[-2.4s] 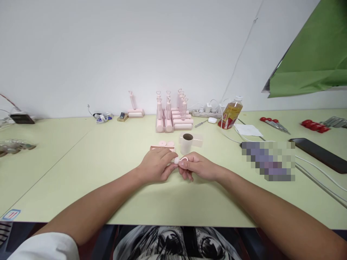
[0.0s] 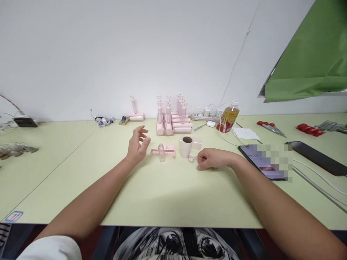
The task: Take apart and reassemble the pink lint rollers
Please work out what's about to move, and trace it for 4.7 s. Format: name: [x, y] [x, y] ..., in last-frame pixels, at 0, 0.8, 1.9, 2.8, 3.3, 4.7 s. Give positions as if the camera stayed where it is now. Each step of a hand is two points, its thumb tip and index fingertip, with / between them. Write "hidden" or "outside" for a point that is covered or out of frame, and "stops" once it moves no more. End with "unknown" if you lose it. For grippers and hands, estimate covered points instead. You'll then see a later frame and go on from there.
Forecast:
white adhesive paper roll: [186, 147] [186, 147] [186, 147] [188, 145] [186, 155] [194, 149]
pink round end plug: [163, 147] [163, 147] [163, 147] [154, 141] [171, 149] [193, 138]
left hand: [149, 137]/[144, 127] [149, 145]/[146, 142] [154, 147]/[153, 140] [154, 142]/[153, 140] [167, 156]/[167, 148] [165, 145]/[166, 143]
right hand: [200, 170]/[204, 166] [202, 145]/[203, 148] [202, 145]/[202, 147] [189, 146]/[191, 139] [182, 164]/[187, 145] [192, 147]/[196, 134]

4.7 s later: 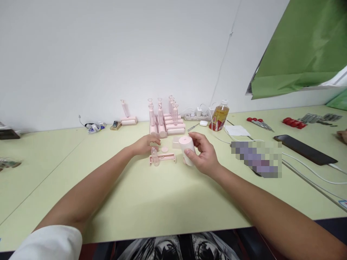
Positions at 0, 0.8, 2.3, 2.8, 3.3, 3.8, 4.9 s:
white adhesive paper roll: [188, 151] [188, 152] [180, 145] [172, 156] [167, 151] [137, 138] [133, 137]
pink roller frame: [163, 157] [163, 157] [163, 157] [163, 157] [163, 157] [163, 157] [163, 147]
pink round end plug: [185, 140] [186, 139] [194, 146] hidden hidden hidden hidden
pink round end plug: [164, 149] [141, 129] [166, 144] [157, 155] [168, 141] [129, 127] [124, 125]
left hand: [159, 148]/[160, 146] [138, 125]/[141, 127] [157, 160]/[140, 138] [163, 162]/[163, 146] [172, 163]/[163, 141] [141, 140]/[127, 126] [136, 138]/[121, 124]
right hand: [186, 149]/[188, 135] [186, 147]/[189, 133] [191, 145]/[185, 141] [182, 154]/[172, 146] [169, 171]/[164, 153] [175, 159]/[168, 155] [174, 156]/[172, 151]

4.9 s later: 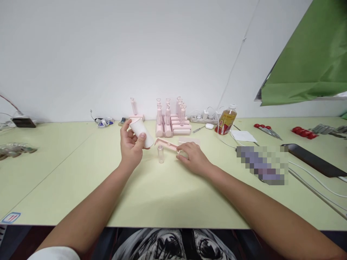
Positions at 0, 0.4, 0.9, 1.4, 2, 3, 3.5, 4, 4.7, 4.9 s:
white adhesive paper roll: [141, 134] [146, 137] [169, 158] [175, 168] [173, 170] [172, 170] [170, 164] [170, 163] [171, 161] [171, 161]
pink roller frame: [168, 146] [198, 133] [185, 175] [185, 179] [184, 170] [183, 168] [181, 161] [181, 160] stops
left hand: [145, 134]/[132, 120] [145, 134]/[137, 122] [171, 150]/[170, 143] [177, 161]/[179, 150] [176, 181]/[187, 162] [174, 178]/[184, 160] [172, 171]/[179, 154] [172, 170]/[179, 153] [171, 167]/[177, 151] [172, 166]/[178, 150]
right hand: [178, 155]/[177, 151] [218, 137]/[210, 139] [190, 152]/[192, 163] [185, 151]/[189, 163] [183, 172]/[182, 168] [180, 175]/[183, 167] [177, 167]/[176, 161] [176, 167]/[176, 162] [177, 163]/[174, 159] [178, 162]/[174, 158]

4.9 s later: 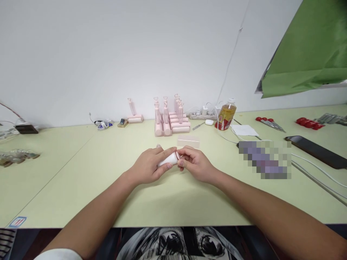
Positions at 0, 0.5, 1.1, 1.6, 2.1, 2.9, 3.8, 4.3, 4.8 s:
white adhesive paper roll: [169, 160] [135, 138] [151, 142] [151, 144] [151, 147] stops
pink roller frame: [178, 156] [144, 137] [153, 149] hidden hidden [154, 151] stops
clear pink roller handle: [159, 147] [159, 147] [159, 147] [158, 150] [162, 161] [168, 155] [170, 162] stops
pink handle loop cap: hidden [190, 157] [188, 156] [188, 156] [183, 160] [182, 154] [183, 160] stops
left hand: [171, 165]/[176, 149] [134, 130]/[134, 126] [153, 145]/[150, 140] [165, 151]/[163, 134] [162, 149]/[159, 151] [170, 157]/[166, 154] [174, 167]/[174, 164] stops
right hand: [177, 161]/[173, 156] [189, 143]/[188, 142] [185, 153]/[184, 150] [186, 157]/[185, 160] [182, 158]/[183, 161] [180, 154]/[178, 154] [177, 161]/[176, 161] [177, 161]/[176, 162] [177, 164]/[178, 164]

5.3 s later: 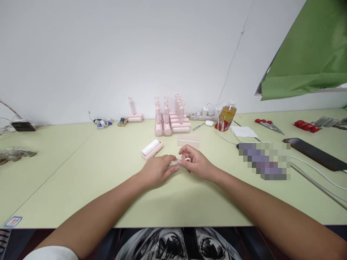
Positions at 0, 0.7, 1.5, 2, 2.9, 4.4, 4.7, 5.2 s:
white adhesive paper roll: [151, 147] [151, 147] [151, 147] [151, 147] [151, 147] [161, 149] stops
pink roller frame: [155, 152] [155, 152] [155, 152] [155, 152] [155, 152] [165, 153] [165, 153] [167, 155]
clear pink roller handle: [173, 164] [171, 164] [172, 166] [172, 169] [173, 162] [174, 156] [175, 156] [176, 159]
pink handle loop cap: [184, 160] [180, 160] [181, 165] [181, 168] [188, 160] hidden hidden hidden
left hand: [178, 168]/[175, 164] [178, 165]/[171, 166] [178, 169]/[167, 172] [178, 174]/[168, 175] [177, 167]/[172, 160] [165, 150]/[164, 152] [165, 150]/[164, 152] [168, 155]/[166, 153]
right hand: [177, 160]/[180, 156] [177, 162]/[174, 161] [177, 168]/[187, 173] [177, 172]/[185, 177] [179, 160]/[184, 167] [178, 161]/[176, 159] [177, 161]/[176, 159] [178, 162]/[174, 162]

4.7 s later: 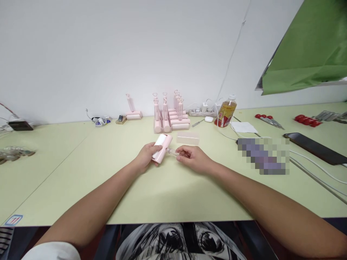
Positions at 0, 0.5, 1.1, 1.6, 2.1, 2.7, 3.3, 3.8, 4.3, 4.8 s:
white adhesive paper roll: [159, 146] [161, 148] [162, 149] [170, 128] [163, 134] [172, 130] [162, 141] [156, 147] [163, 155] [184, 178]
pink roller frame: [164, 149] [166, 152] [167, 152] [175, 136] [166, 146] [172, 140] [152, 144] [159, 143] [164, 149] [176, 175]
clear pink roller handle: [173, 152] [175, 156] [176, 156] [181, 148] [173, 153] [170, 155] [156, 135] [158, 136] [162, 138] [166, 169]
pink handle loop cap: hidden hidden hidden [189, 166] [181, 168] [169, 171] [154, 123] [158, 127] [161, 130] [154, 137]
translucent pink roller cover: [188, 139] [188, 139] [188, 139] [188, 139] [188, 139] [188, 139] [188, 139] [186, 137] [187, 138] [191, 132]
left hand: [164, 147]/[163, 149] [167, 152]/[165, 150] [169, 154]/[166, 152] [167, 149]/[174, 147] [176, 153]/[175, 152] [175, 152]/[163, 142] [172, 148]/[176, 148] [155, 150]/[155, 134] [153, 163]/[164, 147] [159, 171]/[167, 167]
right hand: [176, 158]/[176, 156] [177, 159]/[173, 159] [177, 159]/[176, 163] [178, 148]/[179, 147] [174, 149]/[170, 141] [176, 163]/[164, 144] [165, 165]/[164, 143] [188, 140]/[186, 130] [193, 144]/[190, 132] [190, 138]/[190, 135]

